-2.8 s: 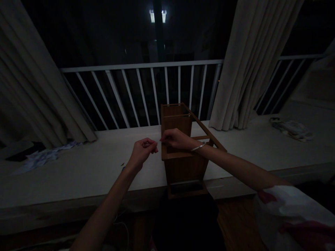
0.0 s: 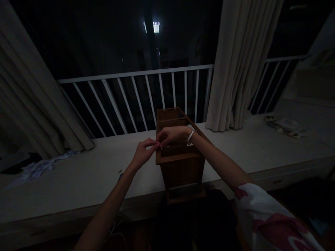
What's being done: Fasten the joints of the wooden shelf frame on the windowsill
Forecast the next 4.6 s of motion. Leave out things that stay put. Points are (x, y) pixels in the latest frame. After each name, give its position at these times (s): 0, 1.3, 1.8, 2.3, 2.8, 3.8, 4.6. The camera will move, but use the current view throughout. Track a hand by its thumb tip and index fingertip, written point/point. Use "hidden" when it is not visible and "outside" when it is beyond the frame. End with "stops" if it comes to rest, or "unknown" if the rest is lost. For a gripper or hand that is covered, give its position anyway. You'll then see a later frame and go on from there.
small metal hex key: (161, 147) (157, 144) (156, 140) (158, 142) (151, 144) (151, 149) (159, 149)
left hand: (159, 146)/(161, 145) (157, 146)/(160, 144) (157, 144)/(159, 144) (157, 144)/(158, 142) (156, 145)/(154, 145) (151, 148)/(158, 145) (156, 147)/(160, 145)
right hand: (163, 147)/(158, 147) (161, 143)/(159, 141) (161, 142)/(158, 140) (162, 138)/(161, 138) (158, 144)/(158, 144) (158, 146)/(157, 145) (160, 141)/(158, 143)

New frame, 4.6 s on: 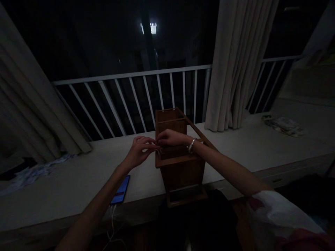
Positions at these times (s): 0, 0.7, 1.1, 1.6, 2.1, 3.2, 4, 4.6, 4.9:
small metal hex key: (159, 151) (159, 143) (157, 143) (154, 142) (154, 144) (151, 148) (159, 150) (163, 143) (161, 140)
left hand: (156, 150)/(160, 148) (159, 144)/(159, 143) (157, 145)/(158, 145) (153, 147)/(158, 145) (150, 148)/(157, 143) (146, 153)/(149, 150) (156, 151)/(160, 149) (161, 145)/(162, 145) (160, 142)/(162, 142)
right hand: (160, 143)/(157, 145) (158, 136)/(161, 137) (159, 138)/(161, 140) (158, 140)/(157, 142) (157, 147)/(158, 145) (158, 150)/(158, 149) (159, 150)/(159, 150) (163, 131)/(159, 131) (164, 129)/(161, 129)

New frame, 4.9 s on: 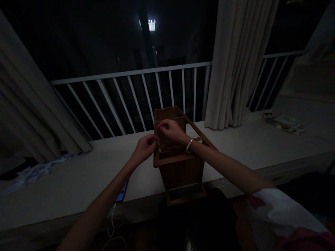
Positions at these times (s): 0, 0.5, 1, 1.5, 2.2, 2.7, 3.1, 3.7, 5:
small metal hex key: (159, 139) (152, 140) (151, 143) (149, 146) (152, 149) (158, 149) (156, 140) (154, 141) (154, 149)
left hand: (157, 141)/(160, 141) (149, 143)/(154, 142) (147, 146)/(153, 142) (143, 152)/(148, 146) (148, 155)/(155, 150) (155, 150)/(157, 149) (156, 144)/(158, 141) (152, 145)/(156, 143) (153, 154)/(161, 149)
right hand: (162, 128)/(158, 128) (155, 143)/(154, 140) (154, 146)/(154, 144) (154, 147)/(153, 146) (156, 149)/(153, 149) (157, 142)/(153, 142) (160, 135)/(155, 136) (156, 136)/(156, 133) (155, 150)/(156, 150)

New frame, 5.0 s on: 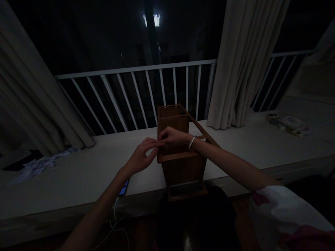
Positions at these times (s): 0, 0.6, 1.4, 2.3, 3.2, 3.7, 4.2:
small metal hex key: (159, 144) (161, 139) (164, 134) (154, 140) (156, 146) (159, 146) (162, 145)
left hand: (158, 149)/(166, 145) (166, 145)/(167, 144) (163, 138)/(166, 135) (150, 144)/(154, 140) (152, 150)/(157, 148) (158, 148)/(162, 145) (163, 146)/(164, 144)
right hand: (160, 145)/(161, 145) (162, 146)/(160, 145) (164, 128)/(162, 128) (161, 132)/(160, 132) (160, 144)/(158, 143) (160, 145)/(158, 144) (163, 136)/(160, 137)

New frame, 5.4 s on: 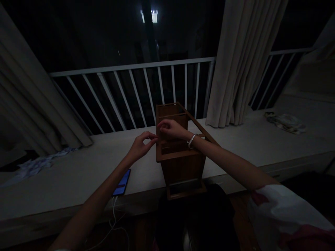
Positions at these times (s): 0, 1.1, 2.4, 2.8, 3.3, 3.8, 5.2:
small metal hex key: (158, 137) (152, 140) (163, 144) (165, 136) (163, 134) (161, 134) (156, 138)
right hand: (162, 130)/(158, 127) (158, 142)/(154, 139) (162, 140)/(157, 140) (166, 128)/(160, 128) (165, 128)/(161, 128) (167, 125)/(165, 125) (158, 142)/(159, 143)

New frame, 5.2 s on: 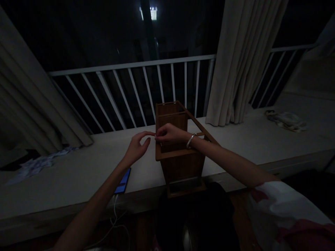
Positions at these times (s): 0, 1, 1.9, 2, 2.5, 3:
small metal hex key: (155, 137) (159, 147) (163, 141) (165, 141) (165, 134) (163, 134)
left hand: (150, 140)/(156, 135) (157, 145)/(162, 146) (159, 142)/(162, 139) (159, 141)/(162, 139) (161, 138)/(162, 137) (160, 138)/(160, 136)
right hand: (157, 140)/(158, 142) (159, 144)/(159, 144) (162, 141)/(160, 142) (162, 139)/(159, 140) (162, 129)/(160, 129) (162, 125)/(160, 125)

